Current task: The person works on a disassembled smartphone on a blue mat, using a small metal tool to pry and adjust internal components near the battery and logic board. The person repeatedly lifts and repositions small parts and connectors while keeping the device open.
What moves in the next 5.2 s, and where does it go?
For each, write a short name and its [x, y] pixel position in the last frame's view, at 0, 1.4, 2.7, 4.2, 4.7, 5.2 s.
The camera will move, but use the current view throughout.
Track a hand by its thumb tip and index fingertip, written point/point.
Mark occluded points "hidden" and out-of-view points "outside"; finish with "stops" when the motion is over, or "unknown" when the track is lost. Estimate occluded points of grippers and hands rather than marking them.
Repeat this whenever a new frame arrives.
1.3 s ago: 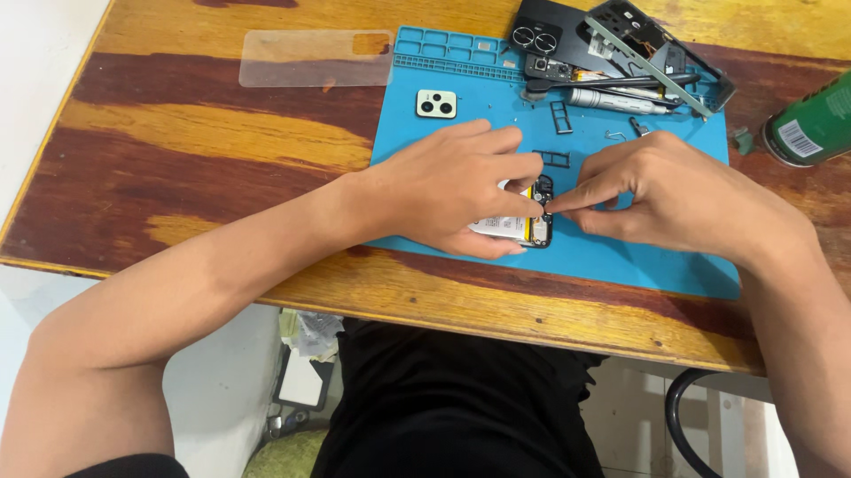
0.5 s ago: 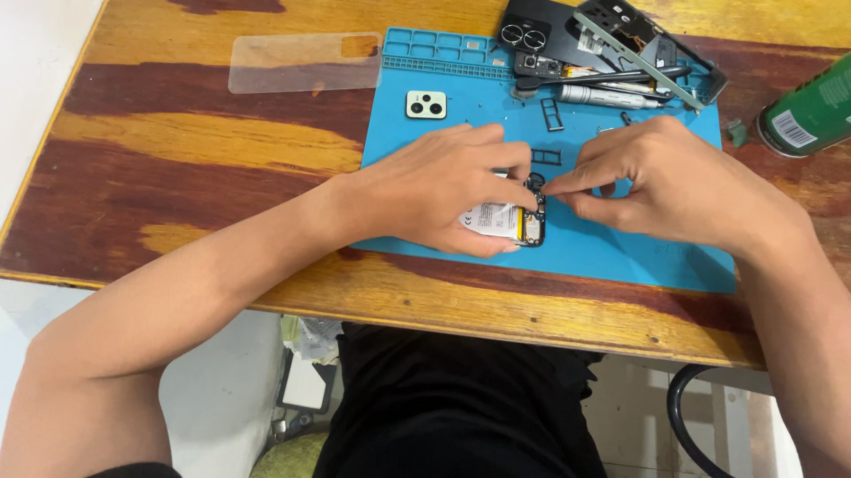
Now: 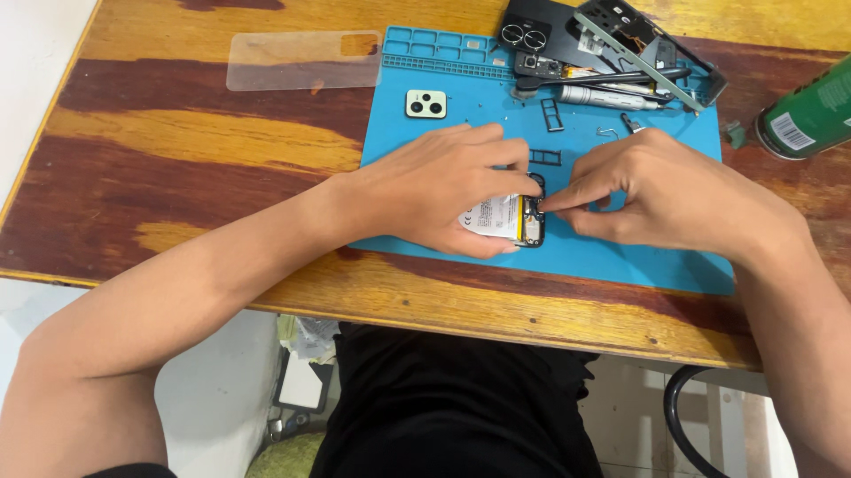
left hand: [499, 247]/[529, 194] [506, 250]/[525, 216] [506, 246]/[524, 208] [507, 248]/[522, 212] [508, 247]/[518, 211] [510, 247]/[514, 213]
right hand: [569, 226]/[537, 205] [573, 204]/[552, 176] [571, 204]/[556, 174] [563, 222]/[542, 198] [563, 215]/[555, 192] [567, 215]/[558, 193]

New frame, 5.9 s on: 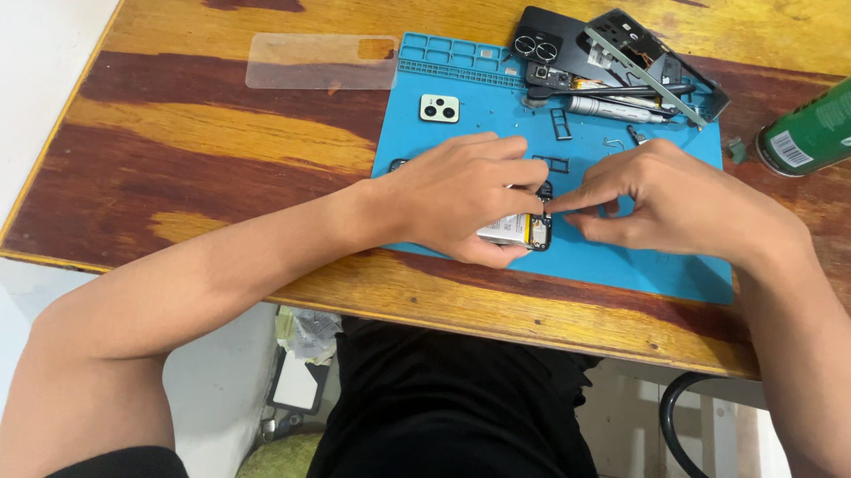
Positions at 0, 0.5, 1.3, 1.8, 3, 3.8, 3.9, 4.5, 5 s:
left hand: [514, 253]/[530, 212] [514, 251]/[530, 215] [519, 254]/[526, 223] [518, 253]/[526, 218] [521, 253]/[534, 217] [516, 254]/[528, 218] [514, 253]/[526, 217] [519, 255]/[532, 197] [495, 265]/[528, 197]
right hand: [576, 233]/[548, 206] [576, 228]/[547, 203] [577, 225]/[550, 202] [575, 223]/[553, 198] [578, 215]/[562, 190] [578, 231]/[549, 209] [574, 231]/[550, 207] [568, 217]/[546, 206] [567, 237]/[536, 222]

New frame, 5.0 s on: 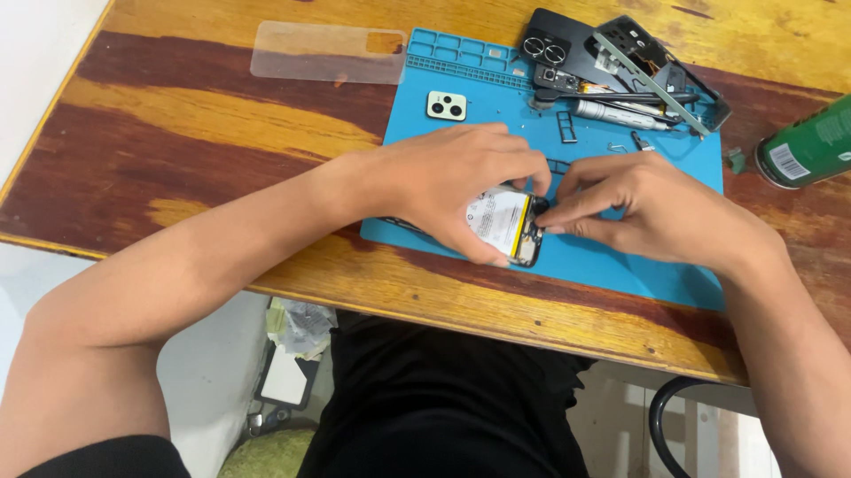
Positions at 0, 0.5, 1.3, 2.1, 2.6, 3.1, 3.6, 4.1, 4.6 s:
opened smartphone with white battery: [481, 212] [462, 224] [465, 232] [477, 222] [477, 222] [476, 222] [475, 221] [475, 226] [480, 228]
left hand: [496, 263]/[531, 196] [460, 277]/[516, 226] [464, 302]/[507, 258] [501, 279]/[518, 239] [496, 278]/[514, 243] [492, 281]/[511, 236] [494, 281]/[514, 239] [493, 278]/[510, 235] [502, 276]/[504, 237]
right hand: [568, 237]/[538, 222] [550, 258]/[515, 240] [532, 259]/[514, 243] [560, 210]/[550, 195] [560, 250]/[527, 231] [560, 252]/[532, 233] [555, 252]/[530, 232] [556, 249]/[533, 230] [560, 244]/[535, 226]

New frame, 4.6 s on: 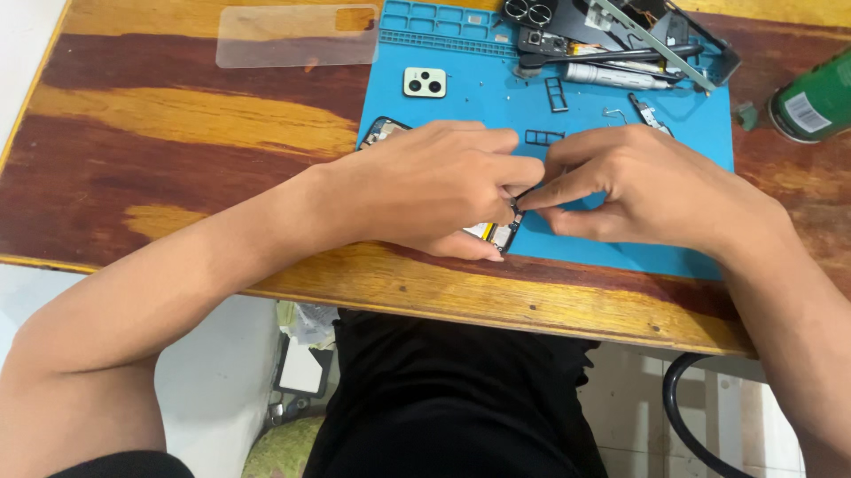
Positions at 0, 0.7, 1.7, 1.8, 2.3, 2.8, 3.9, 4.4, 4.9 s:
left hand: [488, 262]/[489, 220] [486, 267]/[501, 218] [485, 265]/[495, 219] [485, 266]/[495, 220] [480, 266]/[493, 217] [475, 271]/[473, 207] [479, 271]/[498, 222] stops
right hand: [550, 222]/[523, 205] [546, 227]/[515, 211] [542, 234]/[512, 215] [540, 236]/[510, 216] [540, 241]/[513, 217] [534, 252]/[522, 226] [542, 227]/[520, 213] stops

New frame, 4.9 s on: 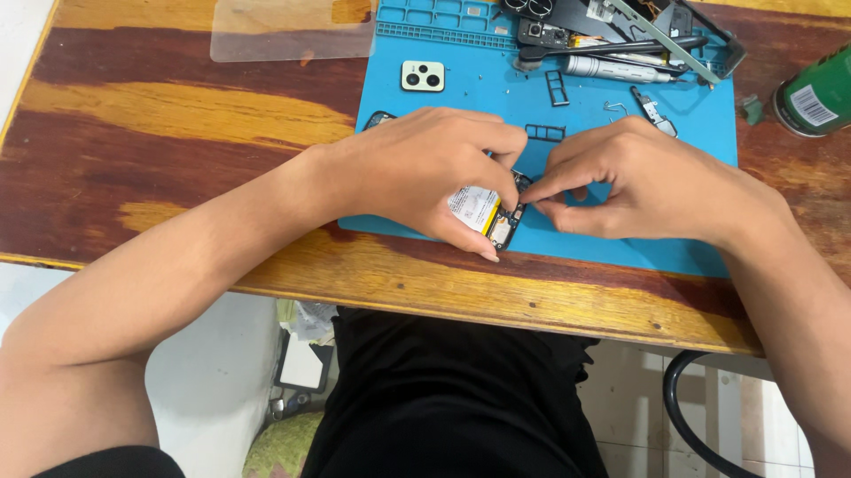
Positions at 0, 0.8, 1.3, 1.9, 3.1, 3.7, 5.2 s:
right hand: [552, 216]/[527, 202] [548, 217]/[529, 198] [549, 219]/[528, 197] [544, 243]/[524, 214] [532, 255]/[524, 222] [532, 260]/[526, 227] [547, 257]/[528, 223]

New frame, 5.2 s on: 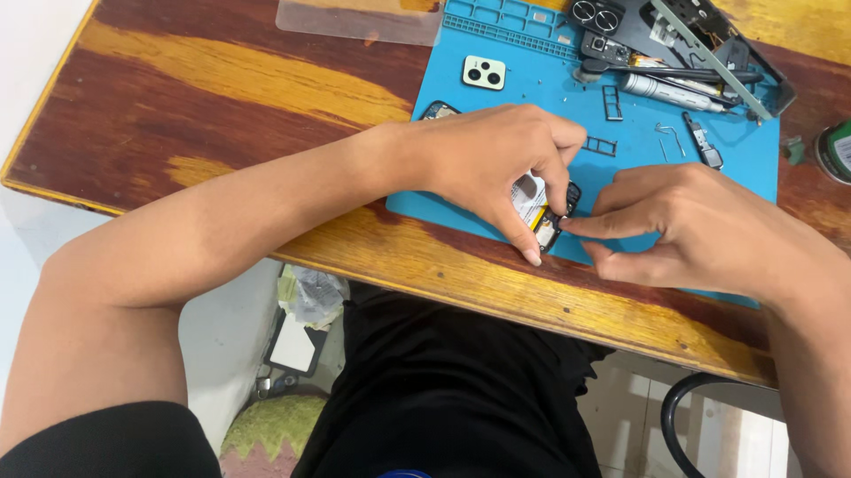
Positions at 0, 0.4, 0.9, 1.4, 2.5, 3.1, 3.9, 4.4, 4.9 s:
opened smartphone with white battery: [516, 194] [515, 194] [514, 196] [514, 197] [592, 169] [485, 190] [526, 199] [525, 202] [527, 207]
black cleaning brush: [665, 72] [665, 72] [665, 72] [665, 72] [665, 72] [658, 83] [641, 128] [621, 133] [642, 140]
left hand: [523, 266]/[555, 217] [523, 266]/[555, 217] [521, 267]/[554, 209] [526, 261]/[563, 173] [575, 59]/[592, 87] [562, 99]/[551, 130] [534, 85]/[532, 109] [545, 85]/[551, 125] [550, 91]/[555, 130]
right hand: [590, 270]/[573, 234] [596, 266]/[578, 235] [584, 255]/[578, 231] [584, 262]/[572, 227] [646, 130]/[613, 160] [688, 108]/[687, 79] [680, 153]/[659, 129] [652, 154]/[634, 142] [667, 161]/[657, 166]

